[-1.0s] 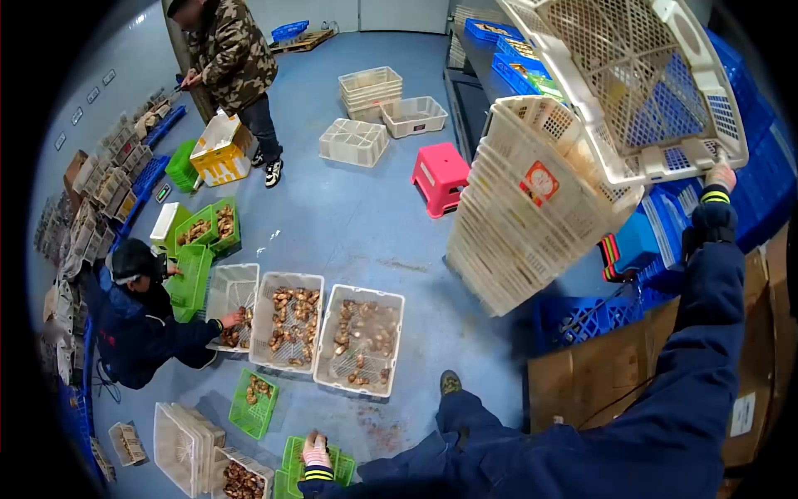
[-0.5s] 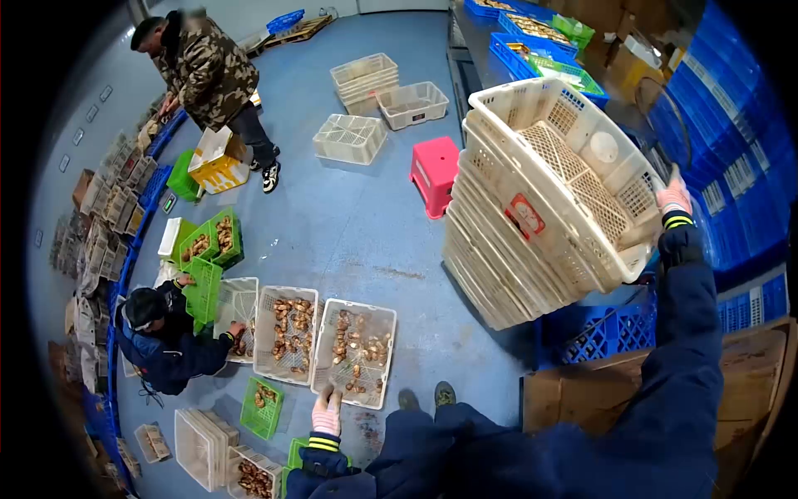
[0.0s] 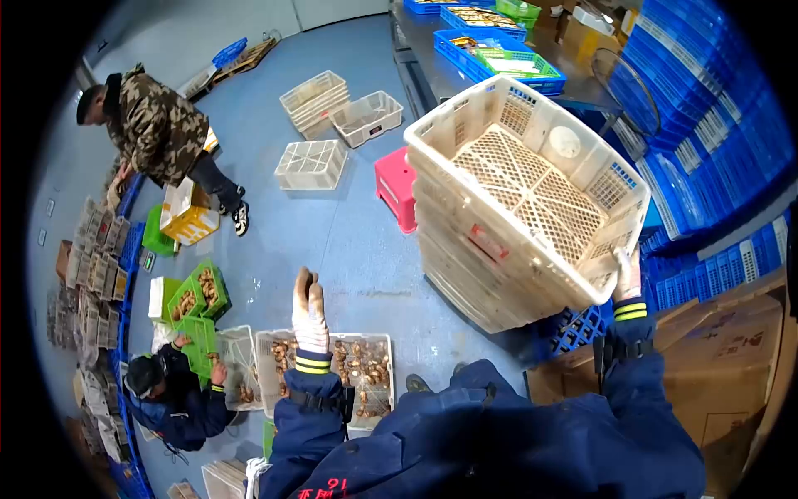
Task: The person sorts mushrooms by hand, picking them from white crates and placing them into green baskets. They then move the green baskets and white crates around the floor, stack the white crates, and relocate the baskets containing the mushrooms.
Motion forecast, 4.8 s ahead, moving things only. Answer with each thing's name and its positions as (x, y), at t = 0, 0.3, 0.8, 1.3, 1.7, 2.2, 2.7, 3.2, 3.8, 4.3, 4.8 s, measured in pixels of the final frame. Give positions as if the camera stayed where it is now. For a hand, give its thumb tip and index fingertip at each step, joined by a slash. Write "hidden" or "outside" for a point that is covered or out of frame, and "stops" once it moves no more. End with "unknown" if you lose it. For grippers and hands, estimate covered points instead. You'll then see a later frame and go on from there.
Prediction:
large white plastic crate: (529, 190) (525, 196) (532, 192) (547, 178) (558, 168) (558, 168) hidden hidden hidden hidden hidden
translucent white plastic crate: (368, 119) (368, 119) (368, 119) (368, 119) (368, 119) (368, 119) (368, 119) (368, 119) (364, 118) (332, 64) (294, 94)
left hand: (314, 288)/(307, 272) (376, 173)/(355, 157) (441, 150)/(434, 147) (458, 184)/(468, 162) (338, 159)/(341, 155) (300, 131)/(305, 129) (259, 137)/(261, 140) (276, 124)/(278, 128) (302, 130)/(304, 134) (297, 113)/(300, 116) (283, 134)/(285, 137)
right hand: (617, 249)/(629, 231) (613, 260)/(629, 235) (627, 248)/(636, 222) (617, 115)/(611, 98) (481, 23)/(469, 9) (376, 7)/(373, 3) (370, 84)/(374, 83) (354, 105)/(361, 112) (374, 122)/(373, 128) (346, 74)/(345, 77) (302, 105)/(306, 112)

